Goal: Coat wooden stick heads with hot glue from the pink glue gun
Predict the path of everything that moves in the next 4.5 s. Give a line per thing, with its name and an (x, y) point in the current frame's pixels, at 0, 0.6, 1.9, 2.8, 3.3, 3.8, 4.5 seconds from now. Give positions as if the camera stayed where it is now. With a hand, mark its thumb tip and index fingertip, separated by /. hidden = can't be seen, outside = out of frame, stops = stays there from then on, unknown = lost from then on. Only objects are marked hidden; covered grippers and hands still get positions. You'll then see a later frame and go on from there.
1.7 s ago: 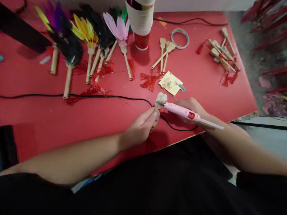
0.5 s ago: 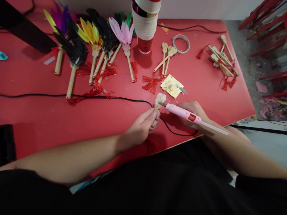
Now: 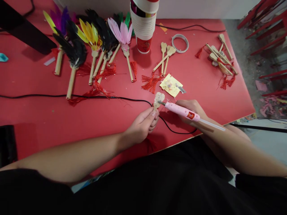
right hand: (176, 116)/(180, 113) (175, 114)/(177, 111) (177, 112)/(178, 110) (171, 113)/(173, 110) (169, 111)/(174, 111) unknown

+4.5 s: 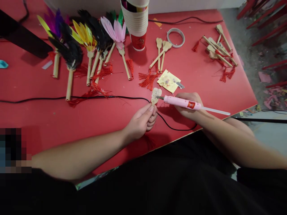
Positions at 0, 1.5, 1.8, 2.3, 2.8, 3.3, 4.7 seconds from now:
pink hot glue gun: (182, 103) (180, 103) (179, 103) (177, 108) (177, 109) (177, 109) (177, 104)
wooden stick with red tassel: (155, 99) (159, 100) (157, 100) (155, 106) (155, 107) (155, 108) (155, 104)
left hand: (157, 104)/(151, 115) (163, 104)/(153, 111) (158, 103)/(152, 113) (154, 109)/(148, 118) (155, 111)/(148, 122) (155, 110)/(147, 122) (156, 109)/(147, 118)

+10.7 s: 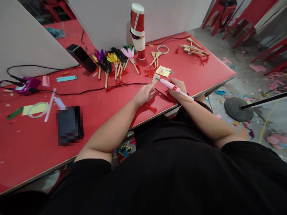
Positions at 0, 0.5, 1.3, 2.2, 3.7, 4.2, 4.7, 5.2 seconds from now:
pink hot glue gun: (170, 85) (170, 85) (170, 86) (177, 80) (172, 82) stops
wooden stick with red tassel: (154, 81) (155, 81) (155, 82) (159, 78) stops
left hand: (155, 83)/(150, 91) (155, 84)/(150, 91) (156, 85)/(150, 91) (162, 80)/(157, 88) (160, 80)/(155, 90) stops
right hand: (168, 88)/(168, 87) (168, 87)/(168, 87) (168, 88)/(169, 87) (170, 82)/(169, 84) stops

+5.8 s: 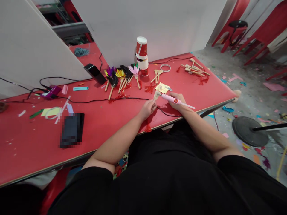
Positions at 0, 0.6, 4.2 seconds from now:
pink hot glue gun: (171, 99) (163, 87) hidden
wooden stick with red tassel: (156, 97) (148, 93) (145, 89)
left hand: (158, 98)/(151, 106) (150, 93)/(147, 101) (148, 91)/(145, 98)
right hand: (167, 99)/(169, 101) (157, 91)/(159, 92) unknown

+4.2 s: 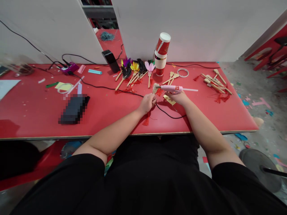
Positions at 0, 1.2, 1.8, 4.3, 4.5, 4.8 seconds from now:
pink hot glue gun: hidden (176, 87) (188, 79) (173, 85) (175, 85) (174, 87)

